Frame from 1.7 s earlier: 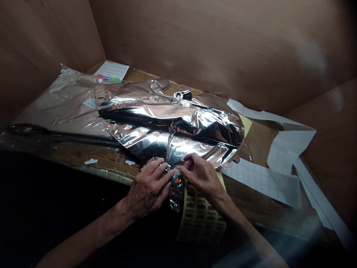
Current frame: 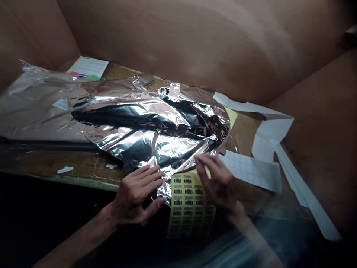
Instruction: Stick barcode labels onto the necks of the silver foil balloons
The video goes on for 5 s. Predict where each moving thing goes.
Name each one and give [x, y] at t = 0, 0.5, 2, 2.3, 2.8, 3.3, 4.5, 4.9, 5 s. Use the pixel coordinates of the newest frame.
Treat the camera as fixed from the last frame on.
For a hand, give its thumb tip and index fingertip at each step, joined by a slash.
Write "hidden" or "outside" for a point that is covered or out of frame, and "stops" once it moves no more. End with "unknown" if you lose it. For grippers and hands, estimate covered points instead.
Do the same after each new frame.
silver foil balloon: [156, 148] [156, 148] [156, 148] [156, 148] [156, 148] [156, 148] [156, 142] [153, 132] [155, 117]
small barcode label: [188, 179] [188, 179] [165, 169] [163, 169] [163, 169] [165, 170] hidden hidden hidden
left hand: [163, 199]/[168, 182] [177, 204]/[179, 183] [153, 186]/[158, 175] [154, 188]/[158, 175] [159, 193]/[162, 170] [162, 197]/[162, 170] [157, 166]/[161, 167] [162, 193]/[169, 188] [164, 212]/[168, 186]
right hand: [197, 159]/[191, 152] [194, 185]/[189, 178] [166, 163]/[169, 166] [165, 162]/[168, 166] [165, 163]/[168, 165] [177, 165]/[174, 162] [168, 159]/[172, 164] [171, 127]/[178, 137] [174, 93]/[177, 103]

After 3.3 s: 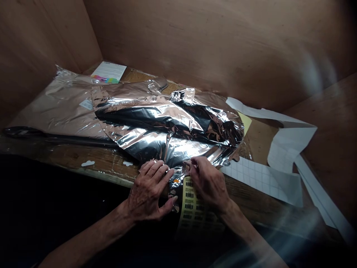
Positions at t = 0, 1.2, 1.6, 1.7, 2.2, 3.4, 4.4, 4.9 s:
silver foil balloon: [168, 147] [171, 143] [168, 133] [169, 119] stops
small barcode label: [189, 183] [189, 183] [189, 183] [189, 183] [189, 183] [191, 185] [174, 171] [174, 170]
left hand: [174, 198]/[176, 171] [172, 166]/[177, 168] [176, 194]/[182, 189] [178, 212]/[182, 187] [182, 196]/[188, 186] [183, 192]/[189, 179] [166, 185]/[171, 174] [167, 185]/[172, 172]
right hand: [191, 167]/[187, 164] [184, 161]/[186, 166] [188, 129]/[194, 140] [190, 96]/[192, 106] [198, 192]/[194, 182] [195, 181]/[196, 188] [176, 168]/[178, 166] [175, 167]/[179, 165]

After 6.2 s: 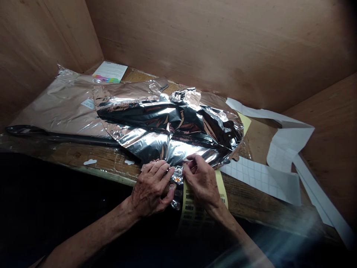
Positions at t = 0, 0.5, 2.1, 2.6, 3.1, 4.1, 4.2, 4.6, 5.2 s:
silver foil balloon: [168, 146] [168, 146] [172, 142] [168, 123] [170, 115] [172, 144] [172, 145] [171, 113] [172, 116]
left hand: [173, 187]/[176, 170] [172, 187]/[175, 169] [175, 153]/[178, 154] [177, 190]/[180, 181] [178, 187]/[185, 181] [178, 170]/[173, 171] [180, 170]/[175, 169] [182, 162]/[183, 151] [188, 195]/[194, 180]
right hand: [185, 164]/[186, 160] [190, 182]/[179, 170] [186, 154]/[191, 159] [192, 103]/[195, 113] [189, 99]/[192, 103] [191, 180]/[189, 170] [193, 178]/[187, 168] [202, 85]/[196, 86] [210, 198]/[207, 183]

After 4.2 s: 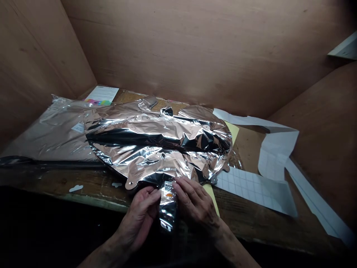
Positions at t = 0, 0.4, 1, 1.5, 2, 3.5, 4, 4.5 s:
silver foil balloon: [162, 161] [159, 129] [159, 133] stops
small barcode label: hidden [184, 211] [184, 211] [184, 211] [184, 211] [166, 188] stops
left hand: [165, 190]/[161, 189] [167, 181]/[169, 169] [178, 216]/[183, 198] [176, 218]/[182, 201] [176, 219]/[183, 200] [156, 203]/[160, 192] [156, 203]/[160, 192] [155, 203]/[163, 190]
right hand: [180, 197]/[173, 187] [182, 104]/[177, 105] [201, 217]/[197, 200] [192, 208]/[187, 202] [189, 197]/[188, 198] [171, 182]/[172, 180] [168, 182]/[169, 182] [179, 183]/[176, 177]

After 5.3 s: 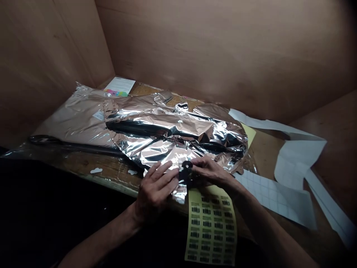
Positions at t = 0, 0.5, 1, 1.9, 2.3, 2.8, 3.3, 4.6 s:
silver foil balloon: [174, 153] [173, 124] [174, 127] stops
small barcode label: [206, 201] [206, 201] [206, 201] [206, 201] [210, 198] [188, 177] [189, 174] [178, 179]
left hand: [175, 186]/[180, 182] [175, 219]/[180, 191] [184, 205]/[191, 199] [194, 206]/[197, 193] [193, 208]/[198, 194] [166, 193]/[172, 185] [168, 194]/[173, 184] [169, 193]/[173, 181]
right hand: [188, 166]/[190, 174] [196, 102]/[196, 103] [220, 197]/[212, 188] [211, 195]/[210, 199] [216, 194]/[215, 198] [188, 181]/[189, 173] [193, 172]/[194, 170] [181, 175]/[183, 174]

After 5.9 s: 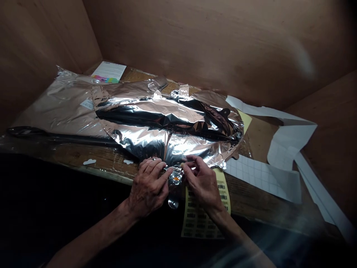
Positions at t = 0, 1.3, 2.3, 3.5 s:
silver foil balloon: [167, 146] [169, 113] stops
left hand: [166, 180]/[173, 169] [172, 206]/[179, 184] [194, 196]/[199, 180] [194, 197]/[199, 180]
right hand: [184, 163]/[187, 158] [193, 90]/[190, 93] [217, 189]/[213, 182] [224, 183]/[224, 187]

